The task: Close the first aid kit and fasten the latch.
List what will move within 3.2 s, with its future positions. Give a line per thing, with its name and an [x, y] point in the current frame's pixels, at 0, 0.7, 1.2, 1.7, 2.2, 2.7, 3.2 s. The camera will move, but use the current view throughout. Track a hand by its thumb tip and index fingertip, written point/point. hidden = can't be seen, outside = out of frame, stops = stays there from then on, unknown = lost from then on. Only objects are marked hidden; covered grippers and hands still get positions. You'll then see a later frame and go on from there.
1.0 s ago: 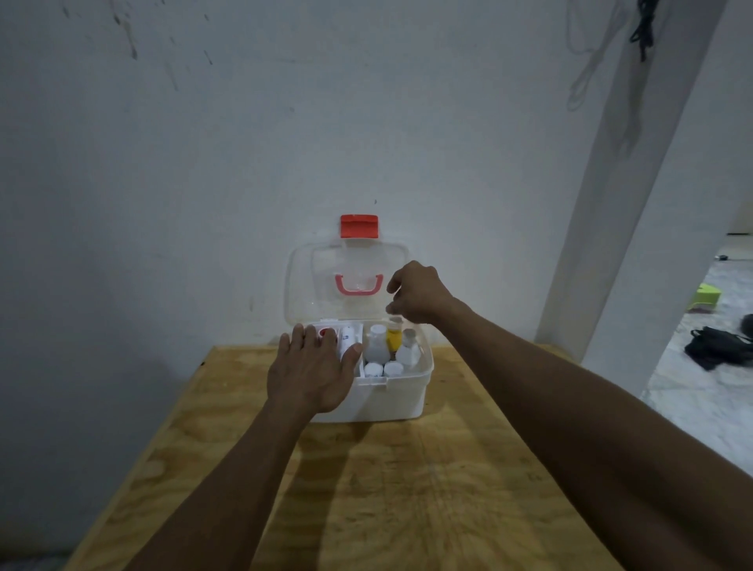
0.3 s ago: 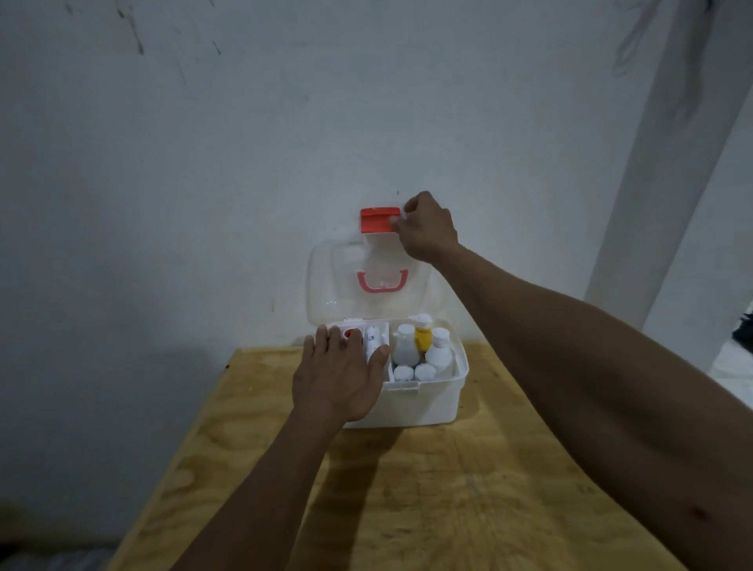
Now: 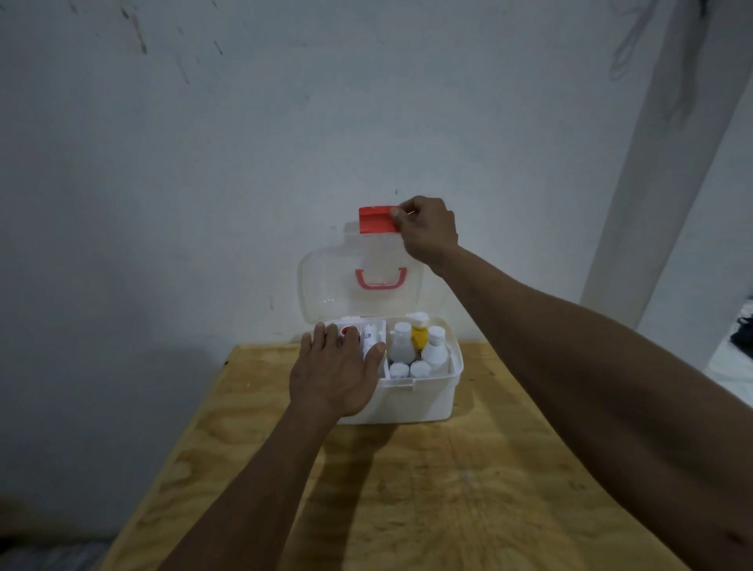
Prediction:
clear first aid kit lid with red handle and latch: [367, 277] [380, 310] [386, 348] [387, 348] [386, 344] [383, 320] [383, 318]
left hand: [376, 344]/[354, 331] [349, 327]/[338, 295] [366, 357]/[354, 324] [388, 386]/[355, 331] [380, 381]/[357, 326] [369, 355]/[355, 306] [374, 350]/[355, 305]
right hand: [392, 206]/[394, 213] [406, 308]/[407, 310] [401, 376]/[407, 361] [395, 375]/[410, 331] [392, 370]/[411, 325] [390, 341]/[407, 305] [391, 339]/[407, 303]

